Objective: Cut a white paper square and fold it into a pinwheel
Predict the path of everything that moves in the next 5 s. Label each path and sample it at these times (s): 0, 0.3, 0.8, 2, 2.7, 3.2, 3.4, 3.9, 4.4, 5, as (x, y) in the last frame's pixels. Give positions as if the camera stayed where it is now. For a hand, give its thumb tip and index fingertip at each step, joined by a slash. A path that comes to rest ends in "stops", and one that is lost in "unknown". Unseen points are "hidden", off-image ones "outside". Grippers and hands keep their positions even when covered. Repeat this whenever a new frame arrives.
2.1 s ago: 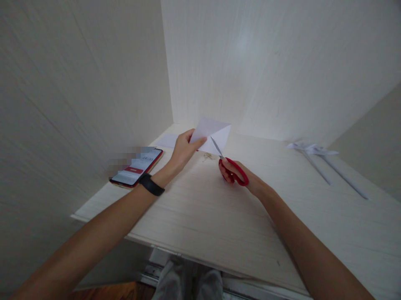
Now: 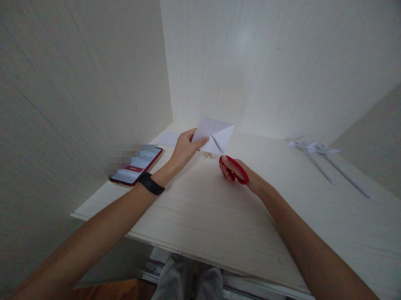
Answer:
left hand: (210, 139)/(207, 138) (210, 139)/(206, 139) (210, 138)/(207, 138) (211, 140)/(207, 141) (213, 141)/(207, 144) (211, 136)/(204, 147) stops

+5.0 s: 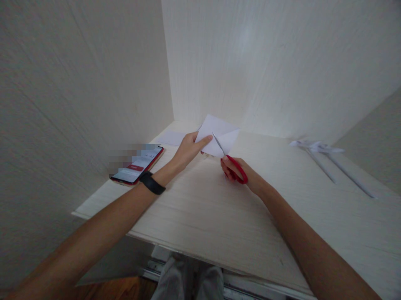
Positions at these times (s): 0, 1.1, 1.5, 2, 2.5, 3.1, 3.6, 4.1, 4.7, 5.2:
creased white paper square: (217, 136) (218, 146) (219, 145) (223, 144) (218, 145) (206, 130) (205, 128) (214, 133) stops
red-handled scissors: (229, 161) (243, 151) (242, 151) (245, 149) (241, 150) (232, 158) (231, 163) stops
left hand: (214, 137)/(207, 146) (217, 149)/(212, 151) (217, 145)/(213, 148) (217, 148)/(219, 138) (215, 143)/(214, 141) (202, 131)/(199, 131) (202, 130)/(199, 129) (211, 137)/(208, 133) stops
right hand: (222, 156)/(230, 173) (232, 150)/(234, 159) (227, 156)/(235, 161) (229, 153)/(237, 160) (229, 152)/(236, 163) (231, 151)/(227, 169) (229, 155)/(227, 174) (226, 154)/(224, 173) (227, 155)/(227, 172) (228, 154)/(234, 173)

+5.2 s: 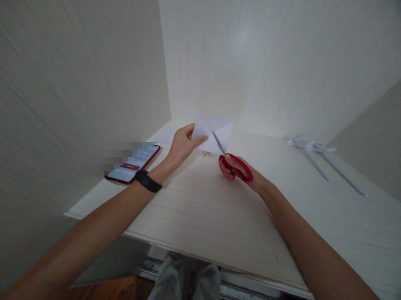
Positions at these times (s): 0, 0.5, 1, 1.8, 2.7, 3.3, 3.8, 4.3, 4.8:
creased white paper square: (212, 133) (213, 133) (212, 133) (212, 133) (213, 133) (213, 132) (193, 116) (214, 143) (218, 142)
red-handled scissors: (228, 160) (228, 161) (228, 160) (228, 159) (228, 159) (228, 159) (231, 155) (237, 150) (242, 147)
left hand: (210, 138)/(207, 132) (210, 138)/(207, 132) (210, 138)/(206, 132) (209, 138)/(206, 132) (209, 137)/(207, 131) (210, 136)/(206, 132) (193, 123)/(191, 119) (214, 144)/(212, 140) (216, 144)/(217, 140)
right hand: (226, 153)/(231, 171) (223, 154)/(230, 170) (221, 155)/(229, 172) (220, 158)/(229, 171) (219, 160)/(230, 171) (220, 157)/(230, 172) (227, 151)/(232, 167) (224, 151)/(231, 159) (226, 151)/(233, 159)

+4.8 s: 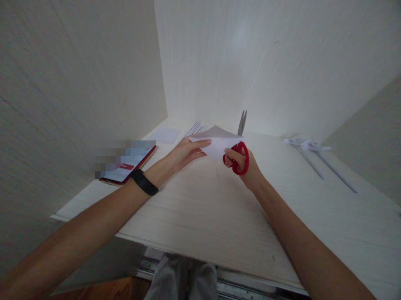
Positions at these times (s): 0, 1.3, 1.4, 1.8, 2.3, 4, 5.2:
creased white paper square: (215, 140) (211, 140) (211, 142) (212, 141) (213, 140) (196, 132) (200, 126)
red-handled scissors: (239, 145) (239, 144) (241, 143) (241, 144) (243, 143) (223, 160) (222, 162)
left hand: (214, 142)/(215, 137) (211, 145)/(210, 138) (211, 147)/(211, 140) (212, 149)/(211, 143) (211, 145)/(213, 136) (202, 140)/(201, 134) (201, 132)/(199, 127)
right hand: (223, 149)/(230, 157) (232, 140)/(232, 151) (232, 141)/(234, 149) (229, 145)/(235, 150) (231, 144)/(235, 150) (219, 153)/(222, 172) (216, 156)/(222, 177)

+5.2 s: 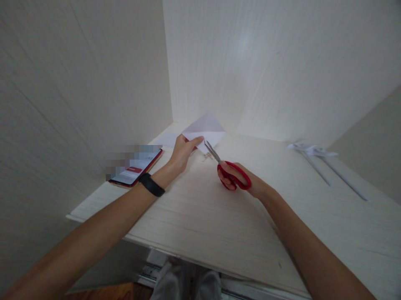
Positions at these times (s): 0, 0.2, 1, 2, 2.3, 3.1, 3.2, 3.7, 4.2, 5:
creased white paper square: (204, 133) (204, 131) (203, 128) (215, 134) (217, 135) stops
left hand: (205, 138)/(203, 133) (204, 135)/(202, 131) (204, 132)/(200, 130) (215, 139)/(213, 136) (218, 142)/(215, 139) (219, 147)/(216, 145) stops
right hand: (220, 161)/(225, 182) (218, 162)/(226, 183) (216, 161)/(223, 178) (220, 158)/(221, 174) (222, 154)/(222, 172) (224, 156)/(222, 173) (224, 156)/(222, 173) (224, 156)/(228, 175) stops

